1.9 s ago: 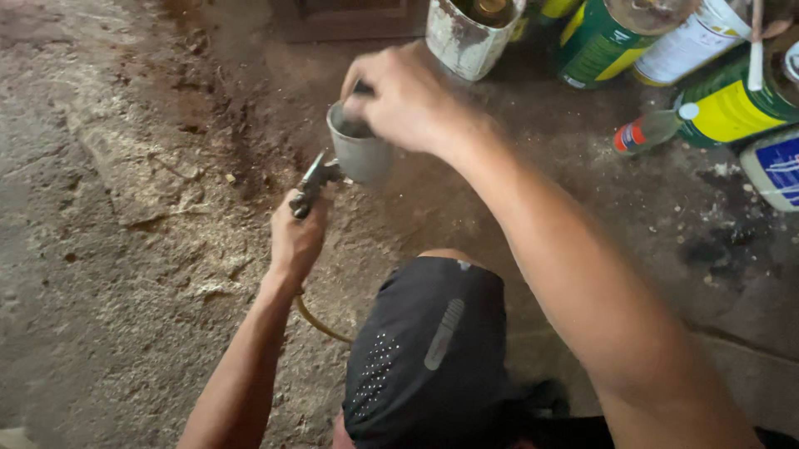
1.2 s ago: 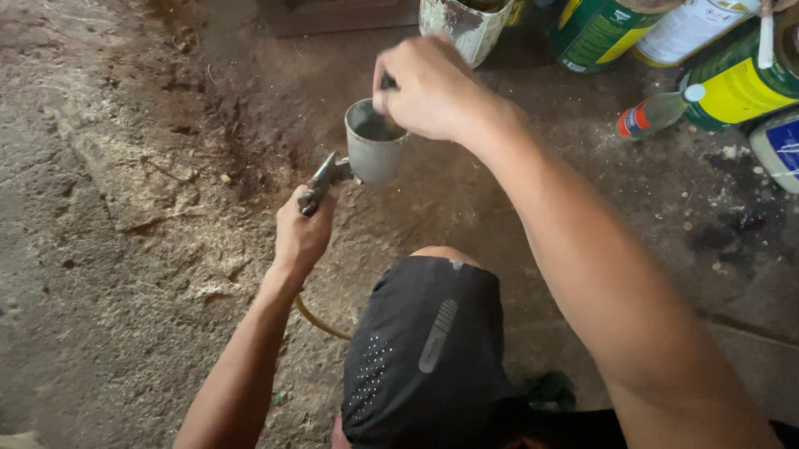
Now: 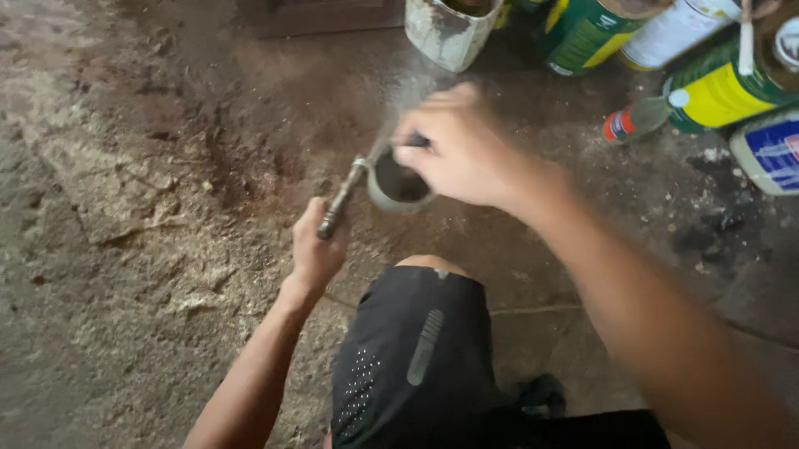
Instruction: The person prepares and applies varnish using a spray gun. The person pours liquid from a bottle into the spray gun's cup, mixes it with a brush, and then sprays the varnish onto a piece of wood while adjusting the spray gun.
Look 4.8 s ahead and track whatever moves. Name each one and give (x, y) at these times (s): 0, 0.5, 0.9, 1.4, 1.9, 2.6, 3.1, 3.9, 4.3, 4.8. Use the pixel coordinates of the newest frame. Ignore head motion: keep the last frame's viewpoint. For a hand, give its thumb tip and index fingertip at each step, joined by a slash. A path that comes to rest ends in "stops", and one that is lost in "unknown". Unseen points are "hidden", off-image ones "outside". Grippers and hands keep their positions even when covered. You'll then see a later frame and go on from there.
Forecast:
metal spray gun with cup: (348, 190) (382, 189) (385, 191) (386, 187) (387, 192) (398, 203) (369, 176) (378, 178) (400, 191) (430, 191)
thin brush with orange and black handle: (406, 145) (451, 191) (478, 173) (472, 181) (458, 181) (456, 194) (455, 114) (458, 129) (526, 181) (513, 208)
left hand: (343, 208)/(335, 217) (376, 218)/(367, 206) (376, 215)/(367, 207) (381, 214)/(369, 201) (378, 218)/(366, 211) (386, 224)/(372, 219) (364, 194)/(366, 189) (377, 193)/(372, 200) (388, 215)/(386, 196) (414, 214)/(406, 198)
right hand: (397, 148)/(401, 140) (452, 188)/(451, 176) (471, 172)/(474, 163) (464, 186)/(464, 175) (449, 193)/(450, 184) (450, 198)/(448, 193) (451, 92)/(456, 85) (450, 104)/(457, 101) (535, 191)/(538, 171) (520, 213)/(518, 196)

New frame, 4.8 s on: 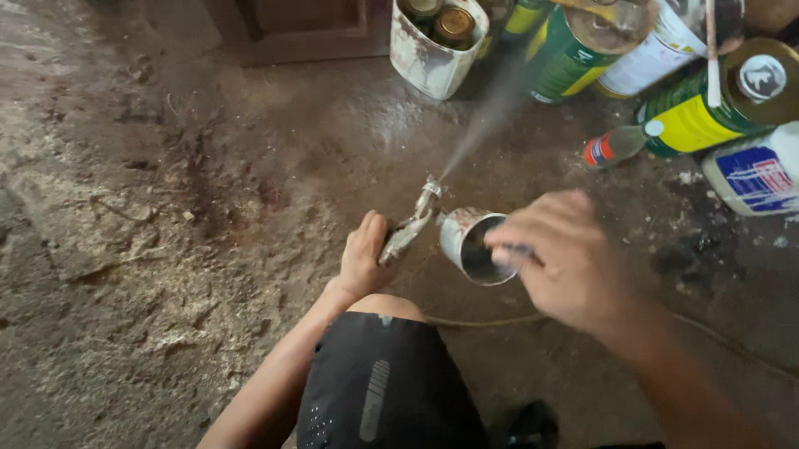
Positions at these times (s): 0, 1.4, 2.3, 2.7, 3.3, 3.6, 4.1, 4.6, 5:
metal spray gun with cup: (417, 221) (424, 236) (412, 228) (421, 238) (411, 226) stops
thin brush with orange and black handle: (502, 249) (502, 251) (485, 222) (479, 251) (496, 239) (494, 236) (491, 223) (495, 220) (500, 229)
left hand: (401, 244)/(393, 229) (407, 264)/(392, 247) (400, 250)/(389, 242) (404, 258)/(393, 246) (402, 251)/(388, 245) (398, 251)/(386, 244) (402, 241)/(389, 235) (398, 246)/(387, 239) (400, 246)/(391, 234)
right hand: (509, 254)/(507, 238) (503, 256)/(499, 241) (489, 234)/(490, 226) (467, 252)/(469, 243) (496, 249)/(493, 234) (485, 256)/(483, 243) (487, 243)/(486, 230) (487, 238)/(488, 225) (499, 231)/(502, 220)

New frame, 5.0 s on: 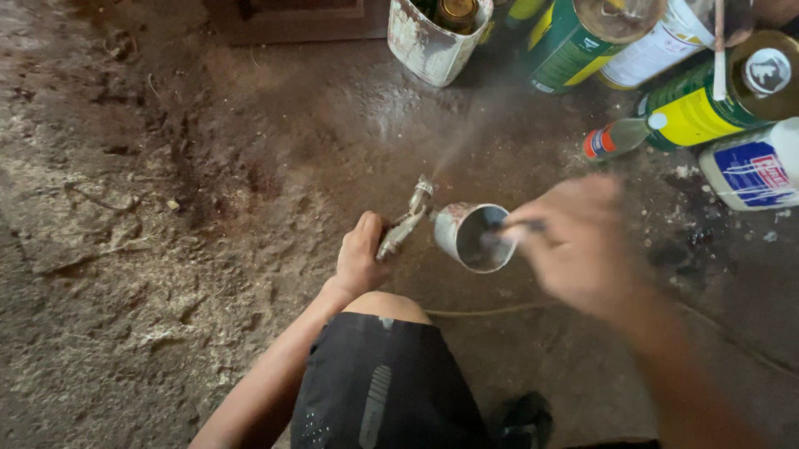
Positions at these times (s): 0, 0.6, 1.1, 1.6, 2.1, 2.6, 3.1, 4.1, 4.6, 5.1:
metal spray gun with cup: (412, 220) (411, 211) (368, 197) (353, 193) (408, 198) (440, 198) (443, 194) (382, 176) (335, 180) (322, 185)
thin brush with orange and black handle: (507, 228) (496, 240) (443, 145) (433, 143) (651, 253) (621, 271) (550, 260) (591, 171) (538, 34) (470, 11)
left hand: (397, 242)/(388, 229) (394, 235)/(387, 223) (373, 211)/(361, 212) (357, 210)/(349, 214) (402, 223)/(396, 193) (429, 227)/(428, 192) (421, 226)/(427, 189) (381, 199)/(371, 181) (338, 209)/(334, 186) (333, 227)/(325, 194)
right hand: (505, 230)/(509, 219) (501, 243)/(499, 228) (441, 147)/(445, 143) (428, 145)/(434, 138) (700, 289)/(709, 253) (639, 286)/(655, 261) (552, 275)/(556, 256) (646, 168)/(647, 162) (537, 45)/(542, 28) (432, 98)/(464, 55)

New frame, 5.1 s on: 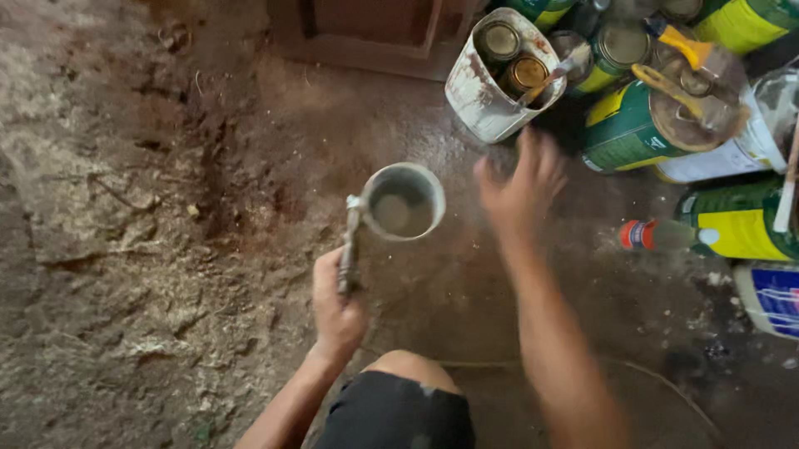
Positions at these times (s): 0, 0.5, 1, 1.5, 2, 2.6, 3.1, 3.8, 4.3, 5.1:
metal spray gun with cup: (351, 237) (485, 204) (474, 203) (435, 212) (448, 233) (434, 258) (429, 267) (438, 291) (439, 284) (458, 259)
left hand: (352, 283)/(352, 248) (471, 288)/(446, 234) (456, 289)/(460, 282) (453, 299)/(450, 298) (446, 314)/(448, 298) (445, 375)/(463, 344) (449, 364)/(468, 338) (383, 251)/(383, 257) (394, 243)/(402, 257) (454, 336)/(469, 324)
right hand: (482, 166)/(527, 134) (458, 235)/(465, 203) (479, 244)/(449, 232) (453, 244)/(431, 255) (453, 273)/(454, 282) (487, 285)/(480, 277) (466, 293)/(460, 290) (444, 320)/(446, 313) (437, 320)/(450, 296) (474, 310)/(451, 290)

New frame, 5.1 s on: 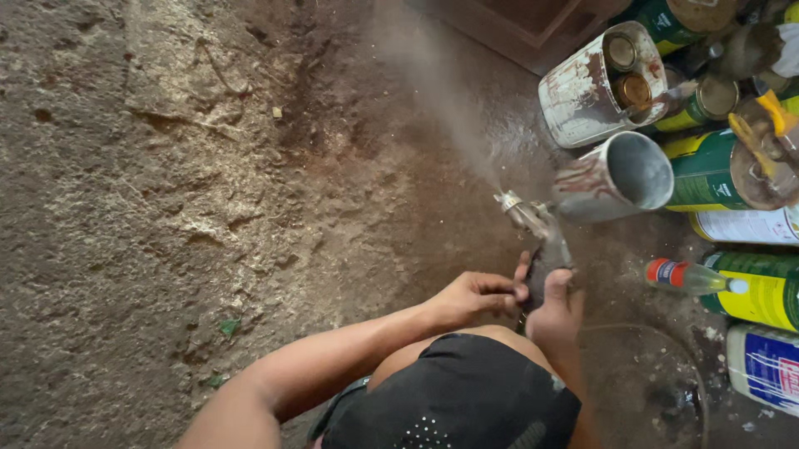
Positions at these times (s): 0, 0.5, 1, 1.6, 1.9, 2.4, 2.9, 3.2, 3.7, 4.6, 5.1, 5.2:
metal spray gun with cup: (544, 229) (558, 240) (562, 256) (600, 301) (585, 294) (546, 271) (543, 250) (537, 255) (529, 256) (586, 252) (659, 236) (641, 233)
left hand: (510, 301)/(524, 296) (521, 310)/(535, 305) (528, 315)/(537, 314) (519, 286)/(536, 239) (530, 285)/(544, 244) (527, 209)/(500, 235) (469, 248)/(466, 265) (492, 222)/(506, 236) (485, 219)/(512, 224) (504, 289)/(510, 282) (618, 339)/(626, 332) (607, 335)/(615, 329)
right hand: (568, 271)/(530, 255) (595, 284)/(543, 268) (615, 302)/(545, 283) (654, 362)/(574, 299) (644, 352)/(560, 298) (566, 321)/(536, 283) (566, 293)/(535, 269) (557, 301)/(529, 270) (556, 304)/(522, 277) (632, 308)/(585, 270) (732, 283)/(649, 262) (692, 281)/(632, 264)

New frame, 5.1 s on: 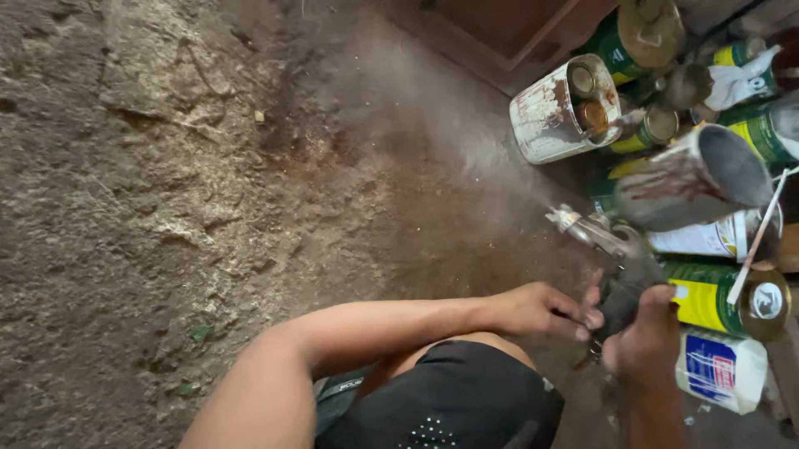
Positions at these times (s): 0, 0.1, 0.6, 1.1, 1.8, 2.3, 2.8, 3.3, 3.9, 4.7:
metal spray gun with cup: (614, 243) (599, 241) (563, 240) (560, 241) (557, 248) (557, 253) (575, 279) (575, 292) (530, 291) (522, 289)
left hand: (580, 337)/(587, 331) (571, 334)/(577, 328) (556, 335)/(554, 330) (547, 330)/(550, 328) (543, 333)/(545, 334) (543, 335)/(546, 331) (542, 335)/(554, 330) (542, 339)/(556, 336) (528, 328)/(537, 328) (531, 317)/(538, 325)
right hand: (674, 284)/(606, 266) (643, 282)/(592, 268) (591, 270)/(559, 273) (587, 273)/(554, 279) (589, 280)/(550, 284) (588, 286)/(552, 287) (626, 330)/(567, 300) (621, 338)/(562, 319) (548, 336)/(547, 300) (534, 334)/(535, 302)

